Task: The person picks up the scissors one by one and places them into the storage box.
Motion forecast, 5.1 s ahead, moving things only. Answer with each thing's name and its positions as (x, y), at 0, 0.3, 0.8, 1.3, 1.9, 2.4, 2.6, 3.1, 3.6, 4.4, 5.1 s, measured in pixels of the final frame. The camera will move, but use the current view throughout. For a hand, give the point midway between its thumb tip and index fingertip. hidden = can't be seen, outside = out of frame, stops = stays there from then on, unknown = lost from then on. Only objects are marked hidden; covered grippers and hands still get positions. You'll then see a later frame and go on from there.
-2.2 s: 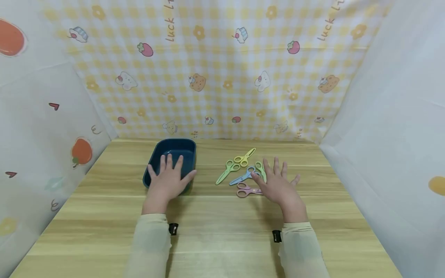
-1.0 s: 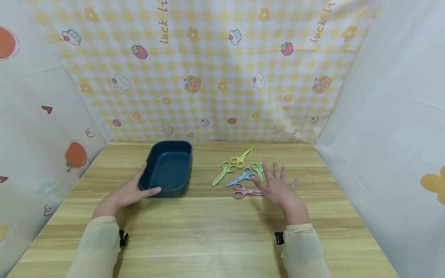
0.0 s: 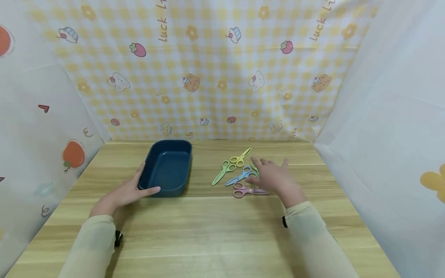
pink scissors: (246, 191) (246, 191) (245, 191) (243, 194) (243, 206) (245, 198) stops
right hand: (246, 169) (245, 184) (249, 197) (249, 196) (237, 200) (245, 197) (244, 210) (244, 217) (247, 218) (256, 218) (255, 211)

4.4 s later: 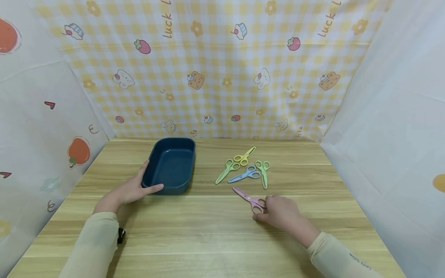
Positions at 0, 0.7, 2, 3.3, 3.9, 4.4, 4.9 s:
pink scissors: (250, 199) (250, 199) (231, 161) (178, 154) (173, 170) (171, 177) (171, 180)
right hand: (259, 218) (258, 211) (238, 171) (184, 160) (178, 178) (174, 183) (173, 173)

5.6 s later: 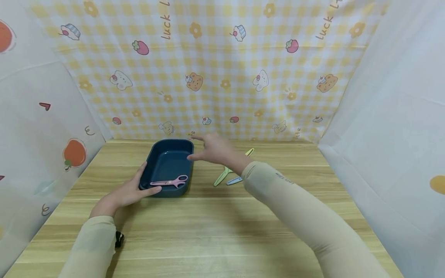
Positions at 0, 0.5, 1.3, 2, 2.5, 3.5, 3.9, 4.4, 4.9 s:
blue scissors: (236, 180) (236, 180) (236, 180) (236, 180) (243, 177) (242, 180) (240, 185) stops
right hand: (185, 148) (216, 141) (241, 158) (251, 170) (249, 173) (247, 183) (246, 190) stops

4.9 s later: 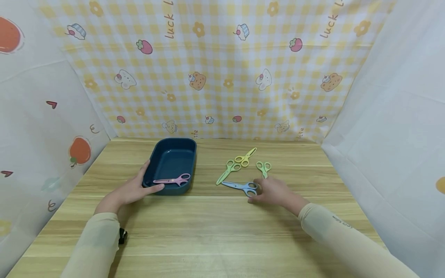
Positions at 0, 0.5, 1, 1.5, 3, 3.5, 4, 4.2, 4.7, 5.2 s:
blue scissors: (242, 187) (243, 187) (243, 187) (234, 174) (179, 148) (175, 158) (172, 162) (167, 164) (161, 173) (161, 173)
right hand: (249, 192) (251, 197) (250, 193) (242, 181) (182, 157) (174, 166) (170, 173) (165, 176) (168, 170) (189, 145)

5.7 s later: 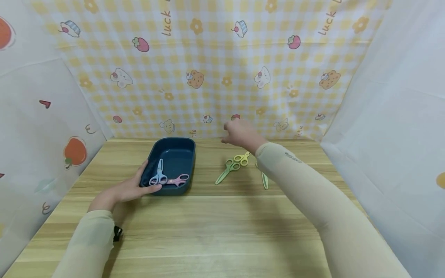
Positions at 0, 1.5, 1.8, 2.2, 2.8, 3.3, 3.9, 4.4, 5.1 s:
green scissors: (265, 178) (264, 173) (264, 173) (258, 174) (246, 181) stops
right hand: (221, 137) (262, 164) (263, 165) (261, 171) (253, 182) (252, 178) (252, 181) (252, 180) (255, 177)

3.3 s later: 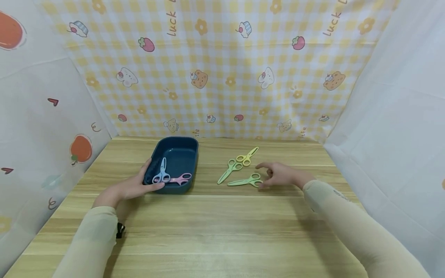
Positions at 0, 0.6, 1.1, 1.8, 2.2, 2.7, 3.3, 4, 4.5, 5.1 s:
green scissors: (248, 181) (248, 181) (248, 180) (250, 178) (253, 166) (242, 156) (230, 154) (219, 152) (199, 151) (175, 156)
right hand: (255, 178) (254, 182) (255, 180) (257, 177) (258, 163) (247, 154) (236, 152) (223, 151) (204, 150) (180, 159)

